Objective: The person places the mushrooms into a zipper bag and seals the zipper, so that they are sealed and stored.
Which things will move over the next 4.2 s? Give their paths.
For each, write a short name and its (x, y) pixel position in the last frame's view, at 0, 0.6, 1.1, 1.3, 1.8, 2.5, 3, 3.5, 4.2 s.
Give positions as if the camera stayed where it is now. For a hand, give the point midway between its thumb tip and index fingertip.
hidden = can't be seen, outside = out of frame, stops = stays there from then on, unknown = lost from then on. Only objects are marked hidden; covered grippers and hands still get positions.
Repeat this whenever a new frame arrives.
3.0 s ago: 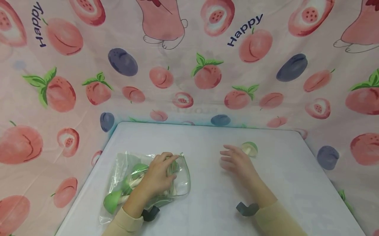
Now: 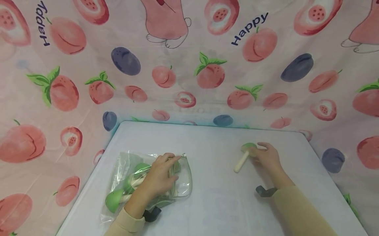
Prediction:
green-capped toy mushroom: (246, 155) (243, 156) (241, 156) (240, 155) (233, 158) (221, 163) (210, 165) (200, 167) (190, 174)
right hand: (255, 145) (253, 144) (250, 143) (249, 143) (241, 144) (228, 149) (217, 151) (207, 155) (198, 162)

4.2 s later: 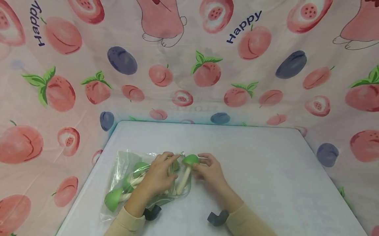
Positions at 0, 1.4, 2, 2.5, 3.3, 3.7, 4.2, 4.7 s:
green-capped toy mushroom: (188, 170) (183, 173) (182, 173) (180, 173) (180, 173) (179, 173) (177, 171) (176, 171)
right hand: (196, 160) (192, 162) (193, 161) (189, 163) (189, 162) (191, 160) (187, 162) (191, 159)

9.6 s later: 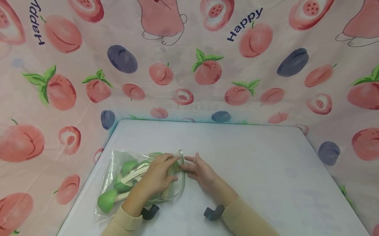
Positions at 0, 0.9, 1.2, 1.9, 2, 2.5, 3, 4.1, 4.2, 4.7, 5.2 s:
left hand: (181, 167) (181, 167) (181, 167) (179, 163) (178, 162) (175, 157) (176, 148) (181, 143) (181, 144) (180, 146) (180, 148)
right hand: (190, 155) (195, 159) (196, 161) (192, 174) (190, 176) (183, 187) (180, 191) (176, 197) (176, 198) (177, 201) (180, 200)

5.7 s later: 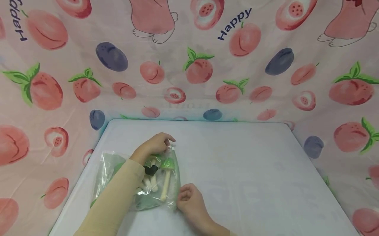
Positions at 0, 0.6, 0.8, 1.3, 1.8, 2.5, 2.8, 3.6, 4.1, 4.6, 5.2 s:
green-capped toy mushroom: (168, 174) (170, 171) (171, 170) (174, 165) (178, 164) (186, 163) (189, 163) (192, 167) (195, 171) (197, 174) (201, 178)
clear zipper bag of mushrooms: (137, 182) (142, 183) (144, 183) (151, 181) (158, 181) (167, 181) (169, 181) (172, 184) (174, 186) (174, 188) (176, 190)
left hand: (172, 144) (170, 140) (170, 138) (170, 134) (170, 132) (174, 133) (177, 135) (182, 137) (186, 139) (191, 142) (195, 145)
right hand: (180, 197) (189, 192) (192, 189) (199, 183) (207, 178) (219, 173) (219, 172) (214, 163) (206, 153) (202, 148) (201, 146)

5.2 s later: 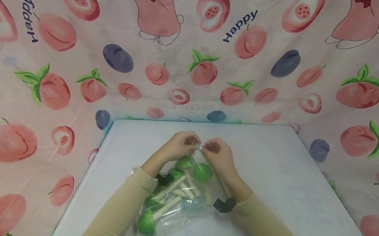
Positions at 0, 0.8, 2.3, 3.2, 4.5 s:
green-capped toy mushroom: (204, 179) (204, 180) (199, 177) (196, 175) (193, 169)
clear zipper bag of mushrooms: (180, 191) (180, 191) (177, 189) (175, 187) (172, 182)
left hand: (199, 146) (199, 147) (192, 142) (188, 139) (182, 134)
right hand: (205, 147) (204, 149) (205, 155) (205, 157) (209, 161)

